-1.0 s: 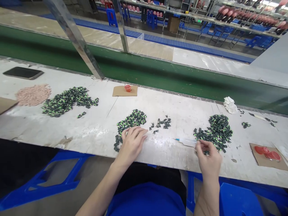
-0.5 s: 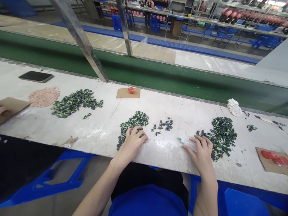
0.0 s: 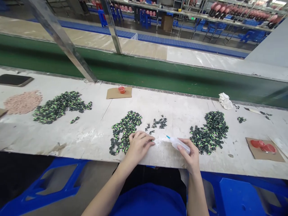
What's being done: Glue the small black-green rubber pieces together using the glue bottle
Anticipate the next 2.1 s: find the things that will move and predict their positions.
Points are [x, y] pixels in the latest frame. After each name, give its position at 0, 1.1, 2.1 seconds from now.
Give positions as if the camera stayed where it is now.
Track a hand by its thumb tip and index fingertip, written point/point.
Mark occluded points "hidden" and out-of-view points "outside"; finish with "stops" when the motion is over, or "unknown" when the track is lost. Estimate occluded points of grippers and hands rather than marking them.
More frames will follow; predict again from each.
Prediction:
translucent glue bottle with blue tip: [179, 145] [166, 142] [182, 139]
right hand: [179, 145]/[178, 143] [166, 138]/[168, 147] [180, 136]/[187, 133]

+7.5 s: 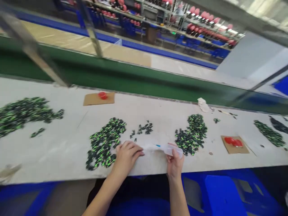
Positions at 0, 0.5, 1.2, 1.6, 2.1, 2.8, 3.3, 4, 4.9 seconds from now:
translucent glue bottle with blue tip: [171, 150] [166, 151] [164, 150] [159, 147] [155, 146] [155, 146] [165, 143] stops
small black-green rubber piece: [138, 154] [138, 154] [138, 153] [139, 148] [140, 148] [139, 148] [140, 148] [119, 144] [131, 149]
tiny black rubber piece: hidden hidden hidden hidden hidden hidden hidden [132, 138] [133, 148]
left hand: [143, 149]/[142, 152] [136, 151]/[142, 152] [138, 156]/[139, 150] [135, 146]/[137, 145] [135, 147]/[138, 144] [135, 147]/[137, 146] [136, 148]/[140, 146] [113, 147]/[118, 144] [127, 149]/[132, 148]
right hand: [171, 149]/[168, 146] [165, 148]/[161, 147] [164, 146]/[160, 151] [158, 142]/[157, 149] [154, 143]/[153, 148] [154, 144]/[152, 149] [165, 139]/[171, 137] [134, 138]/[132, 139] [133, 150]/[130, 147]

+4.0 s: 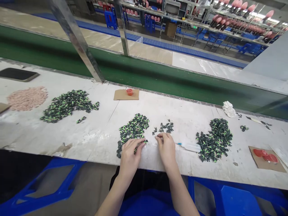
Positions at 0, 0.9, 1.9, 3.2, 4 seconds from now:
translucent glue bottle with blue tip: [191, 146] [191, 146] [190, 149] [179, 147] [174, 146]
small black-green rubber piece: [146, 141] [157, 147] hidden [157, 146] [158, 147]
tiny black rubber piece: [156, 136] [158, 147] hidden hidden hidden
left hand: [142, 143]/[145, 141] [153, 147]/[157, 147] [153, 145]/[157, 139] [155, 147]/[158, 143] [156, 145]/[157, 147]
right hand: [158, 137]/[155, 138] [158, 148]/[155, 145] [188, 151]/[186, 150] [180, 143]/[179, 150] [175, 142]/[174, 148]

